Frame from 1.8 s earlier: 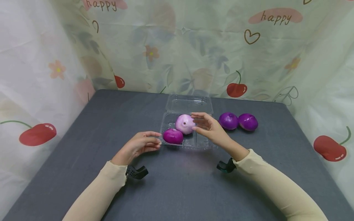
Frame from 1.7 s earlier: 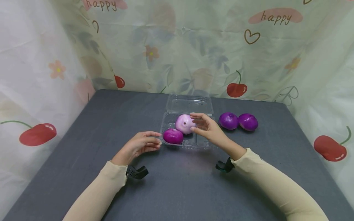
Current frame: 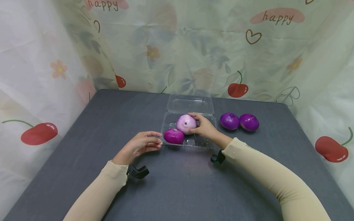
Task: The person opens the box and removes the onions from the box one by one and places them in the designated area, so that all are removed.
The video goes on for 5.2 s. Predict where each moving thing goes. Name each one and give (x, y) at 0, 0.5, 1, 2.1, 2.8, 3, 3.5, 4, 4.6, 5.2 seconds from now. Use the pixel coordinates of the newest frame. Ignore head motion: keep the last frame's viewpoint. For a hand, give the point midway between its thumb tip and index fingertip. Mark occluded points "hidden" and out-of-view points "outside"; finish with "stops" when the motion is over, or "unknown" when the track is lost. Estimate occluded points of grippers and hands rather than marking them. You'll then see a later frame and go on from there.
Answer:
purple onion with a pale underside: (186, 125) (186, 124) (187, 124) (188, 124) (188, 124) (188, 124) (187, 125) (192, 120) (203, 111) (222, 110)
right hand: (188, 122) (187, 123) (188, 122) (192, 122) (191, 122) (190, 122) (190, 122) (193, 118) (204, 109) (221, 107)

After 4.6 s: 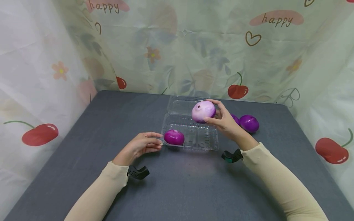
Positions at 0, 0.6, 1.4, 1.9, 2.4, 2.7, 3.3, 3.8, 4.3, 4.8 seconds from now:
purple onion with a pale underside: (204, 112) (222, 112) (240, 125) (241, 131) (236, 137) (234, 140) stops
right hand: (204, 110) (221, 108) (234, 123) (236, 129) (232, 136) (229, 137) stops

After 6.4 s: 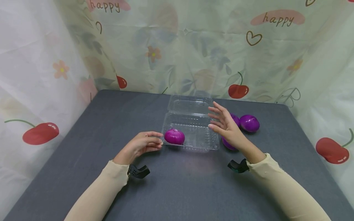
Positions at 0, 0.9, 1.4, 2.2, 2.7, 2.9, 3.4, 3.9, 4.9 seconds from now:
magenta onion: (174, 137) (174, 137) (174, 136) (178, 130) (188, 121) (195, 119) (207, 121) (224, 119) (255, 128)
right hand: (210, 113) (178, 127) (174, 133) (178, 127) (188, 119) (193, 117) (206, 119) (221, 115) (254, 127)

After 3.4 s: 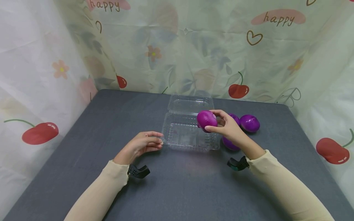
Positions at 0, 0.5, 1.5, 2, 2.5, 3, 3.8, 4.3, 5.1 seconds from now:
magenta onion: (207, 121) (224, 119) (255, 128) (260, 136) (259, 140) (257, 140) stops
right hand: (206, 119) (221, 115) (254, 127) (257, 134) (256, 138) (255, 139) (252, 139) stops

